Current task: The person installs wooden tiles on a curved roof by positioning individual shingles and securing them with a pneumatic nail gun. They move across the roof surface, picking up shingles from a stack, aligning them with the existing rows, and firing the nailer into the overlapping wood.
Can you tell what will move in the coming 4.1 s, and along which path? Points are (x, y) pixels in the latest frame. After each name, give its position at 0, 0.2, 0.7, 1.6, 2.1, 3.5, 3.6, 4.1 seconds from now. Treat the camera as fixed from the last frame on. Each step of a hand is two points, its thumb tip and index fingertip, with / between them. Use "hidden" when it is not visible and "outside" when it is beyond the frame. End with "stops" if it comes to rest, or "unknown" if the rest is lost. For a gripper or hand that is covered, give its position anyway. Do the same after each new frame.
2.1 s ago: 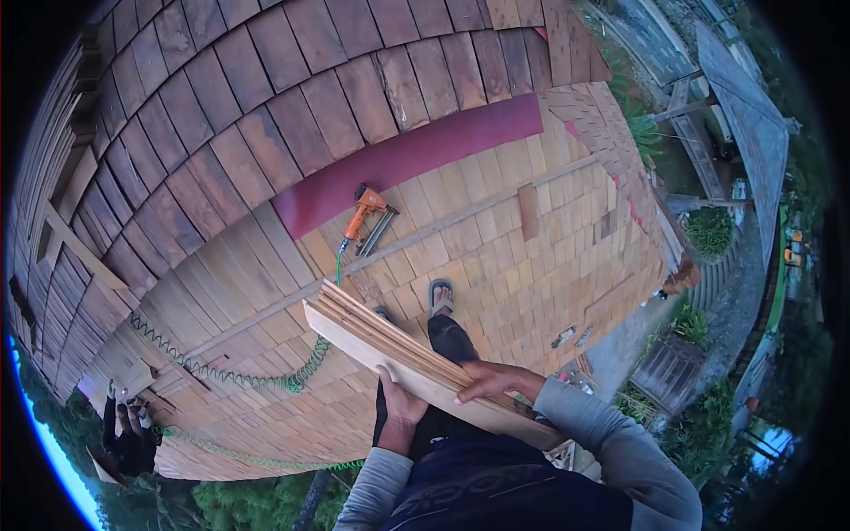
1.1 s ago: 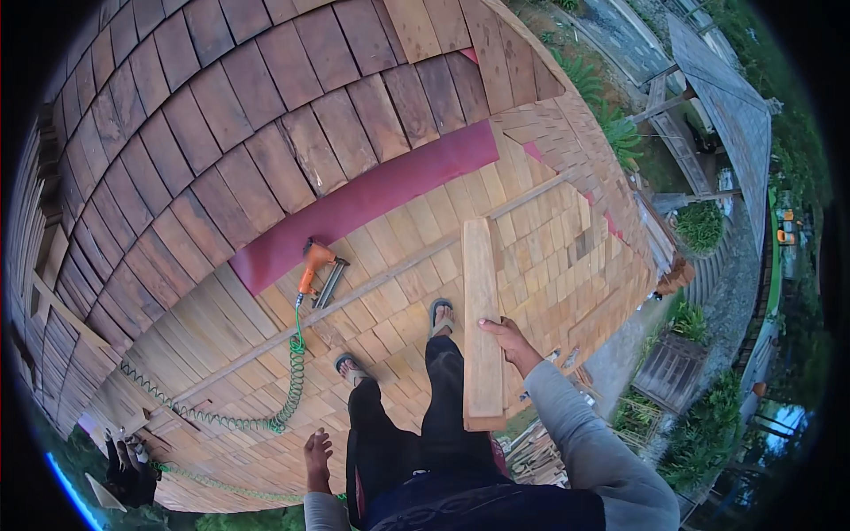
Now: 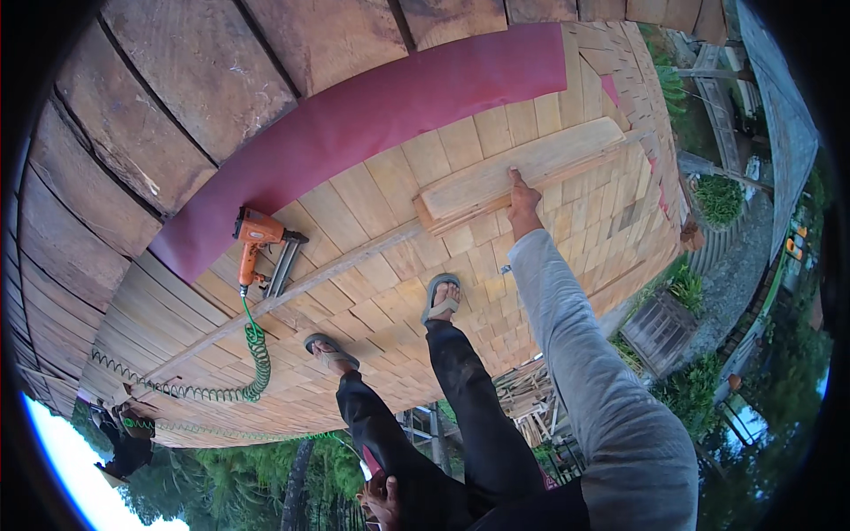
long wooden shingle: hidden hidden (506, 168) (280, 291) (230, 366) (175, 248) (172, 242) (168, 249)
left hand: (392, 477)/(382, 471) (396, 476)/(386, 471) (398, 471)/(386, 469) (271, 434)/(295, 418) (238, 405)/(238, 393) (209, 260)/(177, 256) stops
right hand: (508, 165)/(526, 187) (518, 169)/(549, 195) (467, 210)/(449, 165) (307, 388)/(288, 391) (294, 451)/(269, 456) (254, 284)/(258, 256) (253, 285)/(254, 260) (154, 231)/(141, 199)

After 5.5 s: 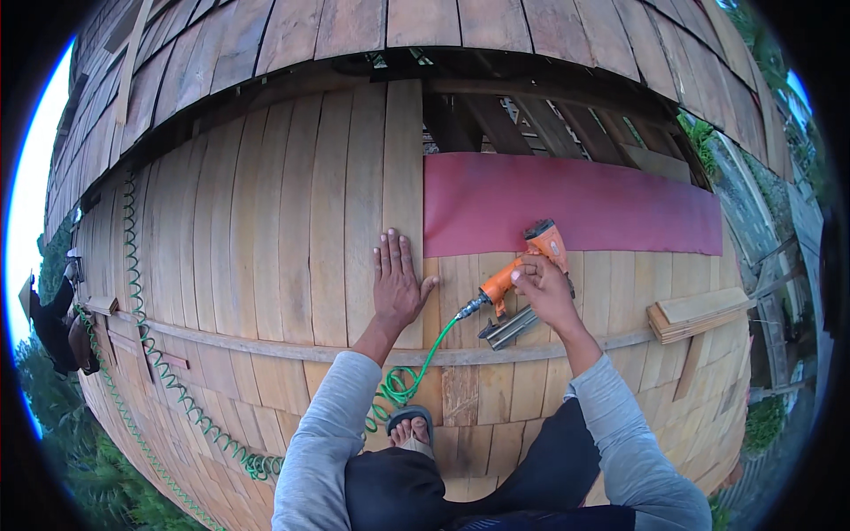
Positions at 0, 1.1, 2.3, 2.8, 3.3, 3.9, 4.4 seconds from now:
orange pneumatic nail gun: (527, 272) (507, 275) (424, 258) (411, 170) (423, 85) (484, 93) (560, 187)
long wooden shingle: (404, 206) (418, 209) (409, 208) (408, 221) (413, 211) (442, 199) (402, 218)
left hand: (436, 271)/(405, 234) (417, 294)/(372, 272) (417, 297)/(378, 270) (416, 302)/(374, 276) (418, 305)/(375, 278) (420, 305)/(376, 276) (401, 301)/(369, 269)
right hand: (519, 263)/(523, 255) (505, 300)/(505, 278) (448, 270)/(440, 244) (413, 182)/(416, 158) (406, 82)/(410, 68) (413, 83)/(413, 64) (557, 171)/(558, 164)

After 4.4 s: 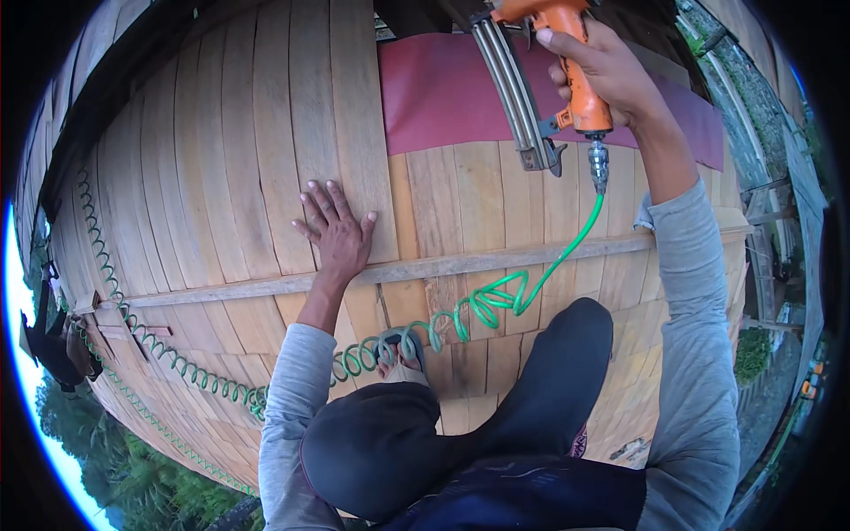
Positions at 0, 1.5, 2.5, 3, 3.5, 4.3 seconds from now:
orange pneumatic nail gun: (551, 60) (658, 343) (641, 322) (626, 307) (615, 285) outside
long wooden shingle: hidden (715, 216) (416, 111) (420, 131) (419, 140) (409, 100)
left hand: (370, 212)/(329, 183) (661, 233)/(654, 201) (459, 238)/(406, 200) (456, 172)/(451, 122) (449, 175)/(448, 125) (448, 177)/(426, 131)
right hand: (544, 43)/(543, 38) (662, 341)/(664, 337) (639, 322)/(651, 309) (619, 311)/(633, 292) (607, 293)/(620, 276) outside

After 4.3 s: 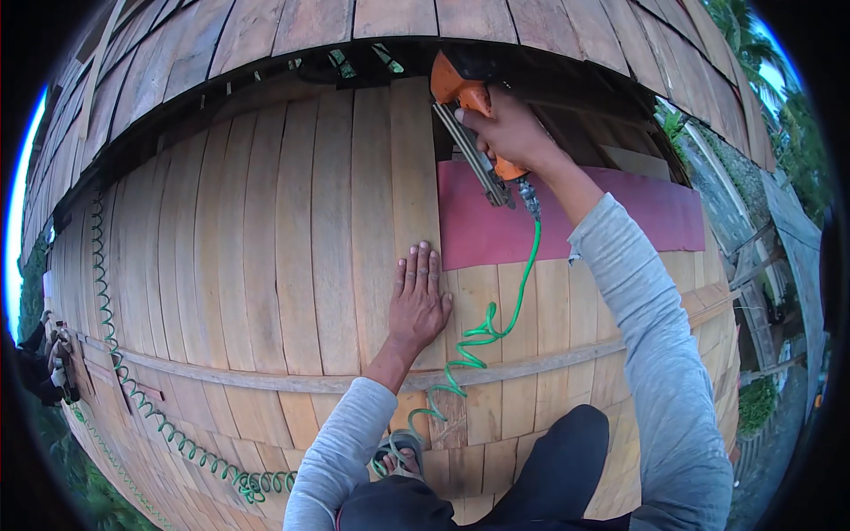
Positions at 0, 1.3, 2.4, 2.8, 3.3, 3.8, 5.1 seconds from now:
orange pneumatic nail gun: (474, 117) (468, 103) (436, 269) (463, 270) (604, 340) (680, 401) (642, 427)
left hand: (449, 294)/(431, 250) (449, 289)/(438, 255) (457, 364)/(437, 341) (460, 359)/(440, 331) (448, 378)/(440, 350) (482, 342)/(485, 311) (620, 303)/(613, 305)
right hand: (458, 114)/(470, 105) (432, 81)/(433, 67) (449, 288)/(446, 256) (474, 288)/(471, 254) (606, 346)/(611, 323) (694, 396)/(688, 392) (648, 417)/(647, 418)

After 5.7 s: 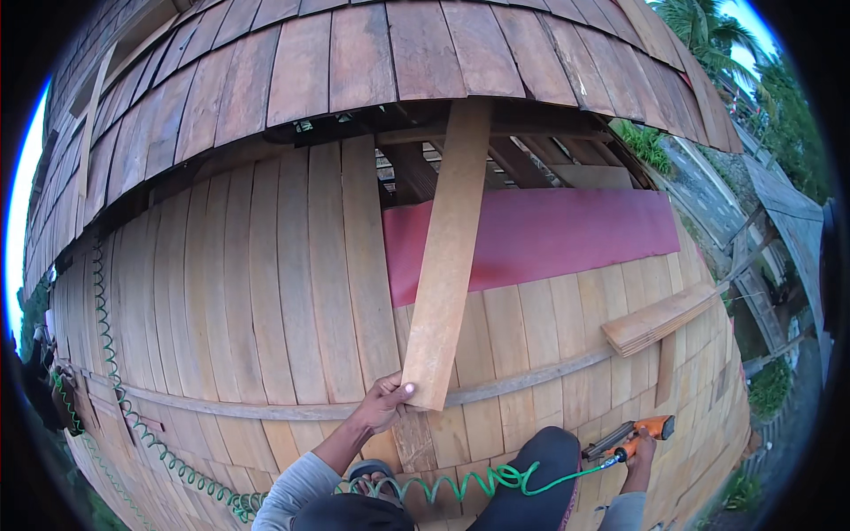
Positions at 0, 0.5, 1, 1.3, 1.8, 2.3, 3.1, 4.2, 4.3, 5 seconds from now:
orange pneumatic nail gun: (635, 437) (638, 438) (649, 434) (650, 425) (651, 428) (649, 429) (655, 423) (463, 311) (463, 311) (442, 236)
long wooden shingle: (449, 252) (404, 261) (409, 277) (415, 281) (416, 283) (416, 291) (420, 274) (411, 263) (411, 262) (403, 258)
left hand: (413, 382)/(427, 371) (414, 375)/(393, 369) (435, 291)/(398, 239) (437, 282)/(397, 238) (439, 284)/(400, 241) (434, 287)/(396, 243) (445, 287)/(416, 250) (436, 355)/(381, 304) (436, 354)/(379, 304) (430, 363)/(394, 320)
right hand: (644, 424)/(640, 425) (650, 422)/(646, 422) (653, 420)/(650, 420) (652, 410)/(650, 411) (657, 414)/(653, 416) (653, 412)/(648, 415) (657, 410)/(656, 411) (461, 325)/(461, 304) (461, 324)/(460, 302) (436, 249)/(438, 231)

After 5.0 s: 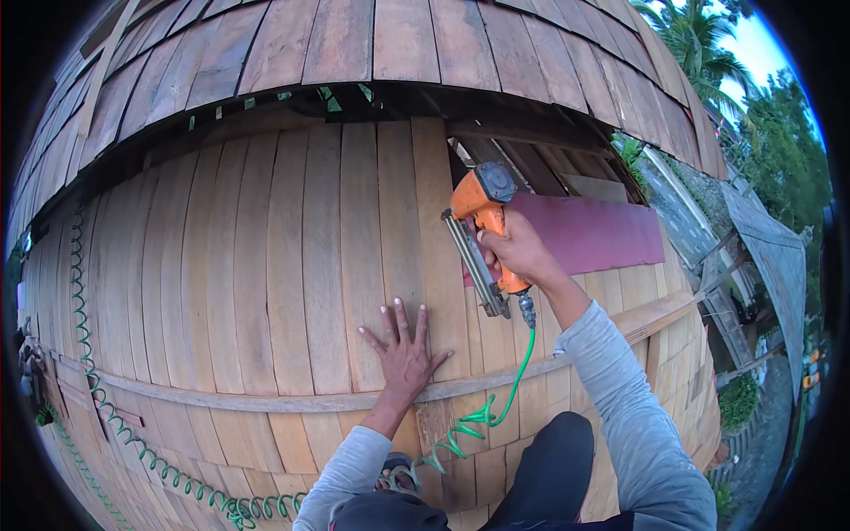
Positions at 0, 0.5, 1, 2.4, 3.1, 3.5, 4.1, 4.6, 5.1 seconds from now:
orange pneumatic nail gun: (486, 226) (442, 135) (445, 139) (588, 322) (586, 299) (589, 295) (594, 317) (580, 321) (558, 307)
left hand: (452, 352)/(421, 307) (449, 357)/(436, 318) (447, 353)/(434, 314) unknown
right hand: (481, 237)/(480, 221) (423, 122)/(430, 110) (428, 126)/(438, 108) (580, 325)/(586, 310) (584, 305)/(576, 291) (584, 300)/(578, 288) (591, 314)/(586, 299) (576, 320)/(582, 309) (562, 329)/(568, 320)

